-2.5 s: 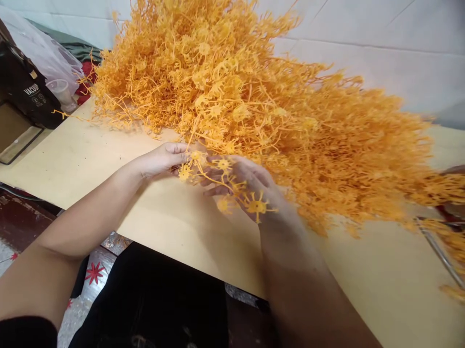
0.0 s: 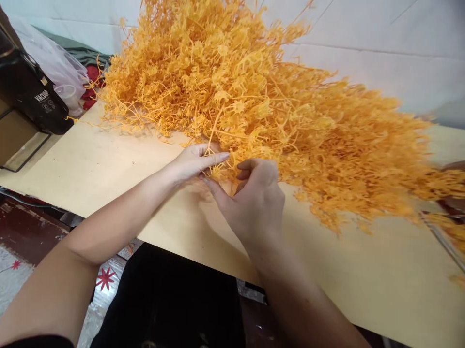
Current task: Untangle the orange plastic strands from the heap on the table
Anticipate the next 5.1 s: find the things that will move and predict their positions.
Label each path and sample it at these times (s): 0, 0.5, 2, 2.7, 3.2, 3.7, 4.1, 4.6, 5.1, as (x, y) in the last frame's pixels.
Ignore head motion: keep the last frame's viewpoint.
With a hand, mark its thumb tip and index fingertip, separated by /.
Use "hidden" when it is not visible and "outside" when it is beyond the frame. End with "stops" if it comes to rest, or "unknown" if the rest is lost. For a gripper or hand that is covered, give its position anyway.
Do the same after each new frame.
tangled bunch of orange plastic strands: (238, 111) (240, 109) (225, 108) (231, 116) (240, 122) (238, 120) (239, 120) (243, 115) (234, 119)
orange plastic flower strand: hidden hidden hidden (243, 161) (299, 164) hidden hidden hidden hidden
orange plastic flower strand: hidden hidden hidden hidden hidden hidden (240, 167) (250, 223) (328, 195)
left hand: (231, 155)/(223, 161) (221, 150)/(213, 158) unknown
right hand: (209, 177)/(239, 169) (212, 184)/(213, 186) (214, 164)/(227, 147) (238, 154)/(238, 165) (297, 151)/(295, 163) (247, 208)/(254, 181) (232, 172)/(249, 188) (252, 226)/(262, 248) (350, 180)/(365, 186)

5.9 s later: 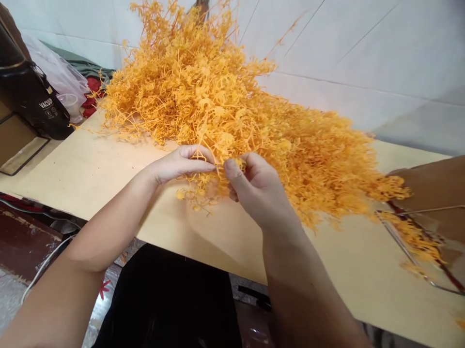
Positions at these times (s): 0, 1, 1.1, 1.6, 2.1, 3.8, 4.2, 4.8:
tangled bunch of orange plastic strands: (224, 126) (233, 133) (233, 133) (226, 133) (228, 125) (230, 134) (231, 133) (230, 116)
orange plastic flower strand: (229, 166) (304, 178) (296, 181) (253, 180) (223, 177) hidden hidden hidden
left hand: (217, 170)/(211, 165) (226, 167)/(213, 165) (226, 167)/(213, 166) (225, 164)/(214, 166) (226, 172)/(216, 170) (219, 157)/(211, 160) (210, 142)/(209, 157) (216, 139)/(206, 159)
right hand: (221, 162)/(233, 176) (327, 160)/(307, 164) (300, 164)/(298, 165) (248, 155)/(254, 164) (217, 170)/(235, 189) unknown

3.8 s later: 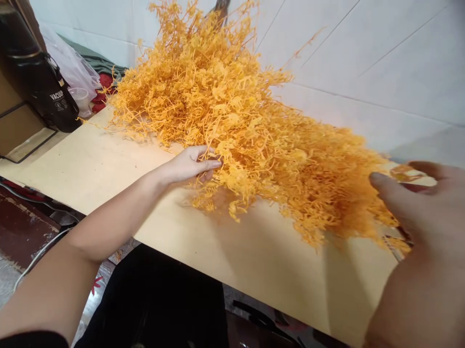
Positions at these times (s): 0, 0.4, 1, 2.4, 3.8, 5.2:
tangled bunch of orange plastic strands: (238, 140) (240, 139) (241, 121) (242, 130) (230, 144) (241, 126)
left hand: (224, 163)/(216, 165) (217, 147)/(215, 162) (224, 144)/(211, 163) (203, 137)/(194, 153) (191, 123)/(198, 127) (201, 159)/(195, 164)

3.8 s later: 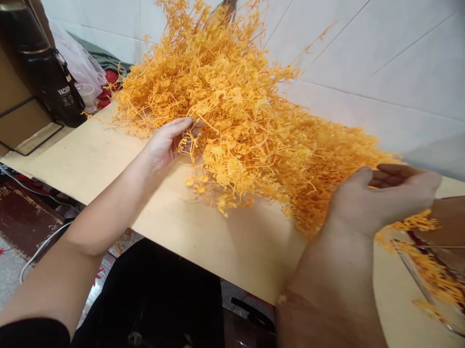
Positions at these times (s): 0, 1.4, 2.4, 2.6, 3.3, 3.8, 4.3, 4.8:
tangled bunch of orange plastic strands: (231, 140) (243, 122) (241, 122) (242, 120) (241, 127) (246, 127) (243, 125) (239, 139)
left hand: (193, 119)/(200, 123) (203, 155)/(196, 160) (208, 161)/(212, 162) (216, 159)/(212, 167) (218, 159)/(209, 160) (226, 163)/(217, 164) (192, 136)/(186, 139) (207, 135)/(207, 141)
right hand: (351, 161)/(376, 170) (228, 169)/(224, 178) (208, 164)/(227, 161) (220, 164)/(222, 174) (210, 174)/(216, 187) (213, 174)/(217, 187) (201, 191)/(208, 204) (437, 168)/(369, 175)

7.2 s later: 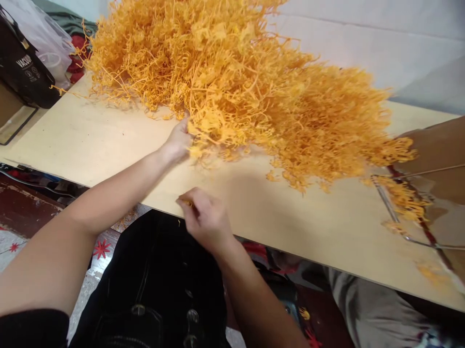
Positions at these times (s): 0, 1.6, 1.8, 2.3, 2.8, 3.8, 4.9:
tangled bunch of orange plastic strands: hidden (241, 82) (237, 81) (231, 85) (231, 89) (234, 88) (225, 84)
right hand: (188, 195)/(185, 198) (214, 159)/(211, 164) (206, 167)/(206, 176) (187, 206)/(185, 214) (213, 155)/(218, 149) (229, 147)/(227, 154) (335, 152)/(332, 160)

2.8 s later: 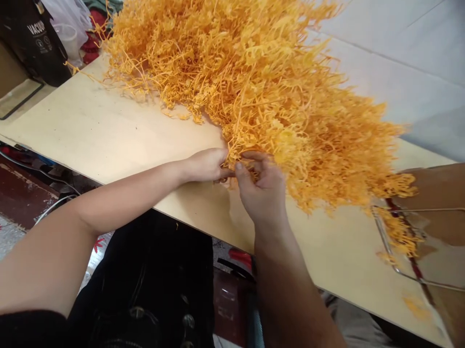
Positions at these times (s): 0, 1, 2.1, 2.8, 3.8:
tangled bunch of orange plastic strands: (269, 97) (274, 96) (259, 89) (280, 81) (274, 86)
short orange plastic sprig: hidden hidden hidden (227, 159) (241, 229)
left hand: (237, 175)/(232, 176) (256, 164)/(242, 169) (214, 140)/(208, 117) (244, 166)/(237, 171) (249, 225)/(237, 235)
right hand: (234, 164)/(238, 158) (255, 159)/(249, 165) (359, 181)/(353, 187) (241, 171)/(244, 181) (252, 147)/(258, 162)

